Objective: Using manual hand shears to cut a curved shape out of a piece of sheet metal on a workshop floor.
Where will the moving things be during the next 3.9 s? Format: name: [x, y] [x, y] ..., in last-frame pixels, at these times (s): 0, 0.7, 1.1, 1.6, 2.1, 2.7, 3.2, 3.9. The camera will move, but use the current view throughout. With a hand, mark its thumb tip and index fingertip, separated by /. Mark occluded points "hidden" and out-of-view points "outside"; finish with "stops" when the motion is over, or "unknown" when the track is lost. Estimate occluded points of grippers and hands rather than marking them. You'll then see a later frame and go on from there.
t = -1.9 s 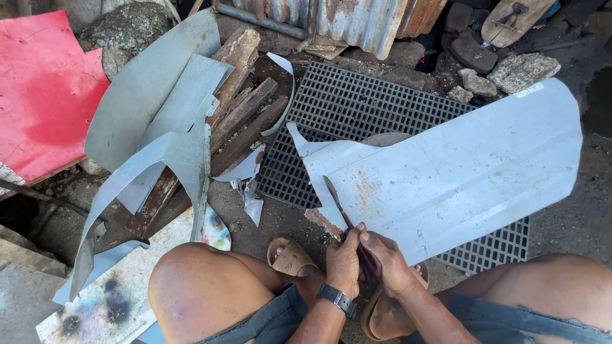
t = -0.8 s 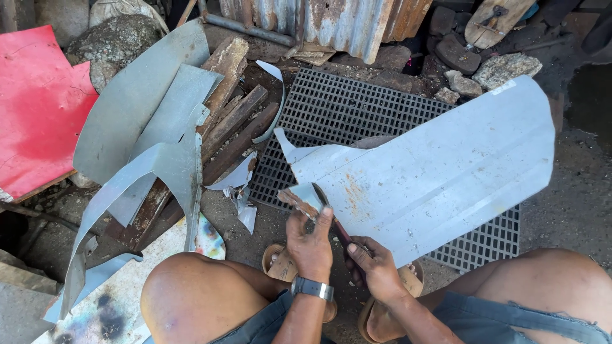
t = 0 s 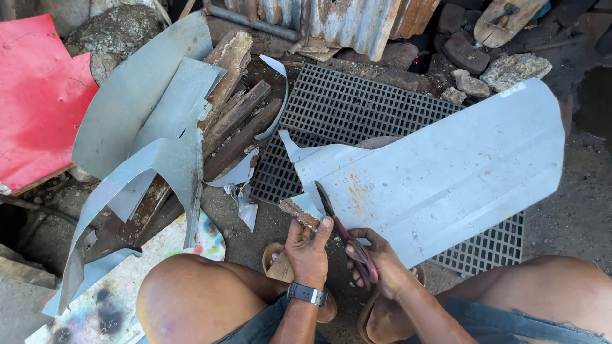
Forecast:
red-handled metal shears: [343, 234] [343, 226] [343, 229] [340, 227] [345, 230] [383, 239] [392, 244] [405, 259]
pale blue metal sheet with rust spots: [436, 178] [438, 177] [438, 177] [438, 177] [433, 177] [419, 152] [418, 155] [422, 150]
left hand: [329, 224]/[311, 206] [347, 230]/[352, 234] [356, 231]/[351, 232] [349, 225]/[349, 221] [342, 224]/[298, 217] [288, 205]/[303, 215] [295, 192]/[301, 202] [309, 218]/[312, 210]
right hand: [346, 247]/[347, 237] [344, 234]/[340, 233] [370, 221]/[358, 225] [349, 229]/[355, 254] [366, 232]/[350, 240] [411, 247]/[403, 237] [422, 254]/[404, 247] [441, 282]/[420, 265]

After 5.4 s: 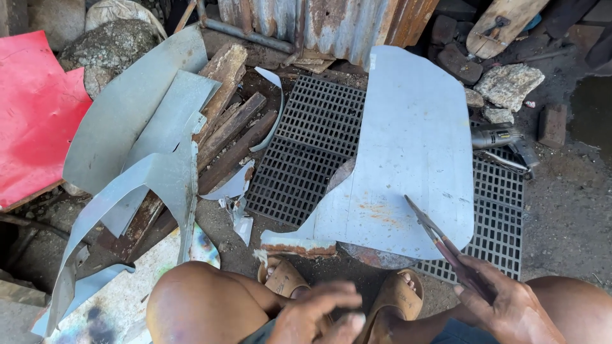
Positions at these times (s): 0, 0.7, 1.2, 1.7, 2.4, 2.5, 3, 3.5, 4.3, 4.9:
red-handled metal shears: [446, 248] [467, 315] [432, 270] [415, 258] [416, 270] [411, 278] [378, 316] [374, 302] stops
pale blue metal sheet with rust spots: [411, 162] [435, 189] [377, 164] [382, 168] [374, 174] [375, 175] [359, 157] stops
left hand: [354, 313]/[357, 296] [360, 267]/[322, 221] [334, 255]/[316, 234] [335, 244]/[323, 239] [327, 246]/[318, 238] [326, 240]/[318, 236] [318, 224]/[306, 219] [319, 224]/[305, 215] [320, 225]/[306, 217] [321, 225]/[306, 220]
right hand: [457, 288]/[462, 255] [563, 293]/[503, 270] [436, 316]/[440, 271] [401, 299]/[422, 273] [426, 304]/[418, 280] [431, 313]/[409, 290] outside/[378, 337] outside/[380, 310] outside/[367, 303] [381, 335]/[372, 309]

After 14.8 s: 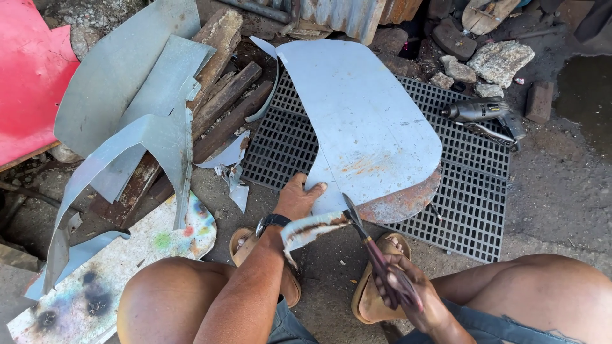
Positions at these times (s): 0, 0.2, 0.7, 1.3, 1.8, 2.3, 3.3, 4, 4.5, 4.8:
right hand: [388, 276]/[380, 263] [380, 275]/[376, 259] [384, 275]/[376, 257] [386, 276]/[378, 260] [378, 272]/[371, 262] [385, 276]/[377, 259] [382, 274]/[371, 257] [383, 275]/[376, 258] [377, 274]/[378, 254] [374, 271]/[373, 256]

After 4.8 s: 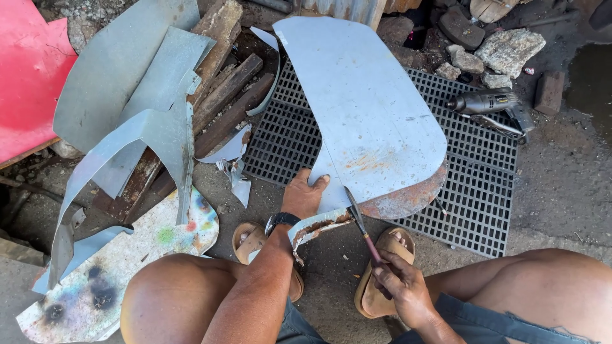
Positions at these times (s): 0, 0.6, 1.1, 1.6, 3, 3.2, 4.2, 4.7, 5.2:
red-handled metal shears: [368, 239] [375, 243] [384, 247] [387, 251] stops
pale blue metal sheet with rust spots: [361, 113] [367, 123] [396, 122] [399, 126] [398, 126] [399, 122] stops
left hand: [327, 175]/[312, 171] [317, 191]/[310, 178] [352, 252]/[326, 194] [363, 231]/[346, 191] [350, 234]/[359, 195] [347, 234]/[360, 196] [353, 234]/[372, 201] [351, 235]/[373, 199] [352, 238]/[356, 196]
right hand: [378, 268]/[376, 252] [389, 273]/[385, 258] [401, 278]/[394, 265] [401, 279]/[394, 269] [398, 282]/[393, 263] [406, 278]/[399, 266] [395, 280]/[393, 259] [419, 279]/[398, 263] [395, 282]/[394, 265]

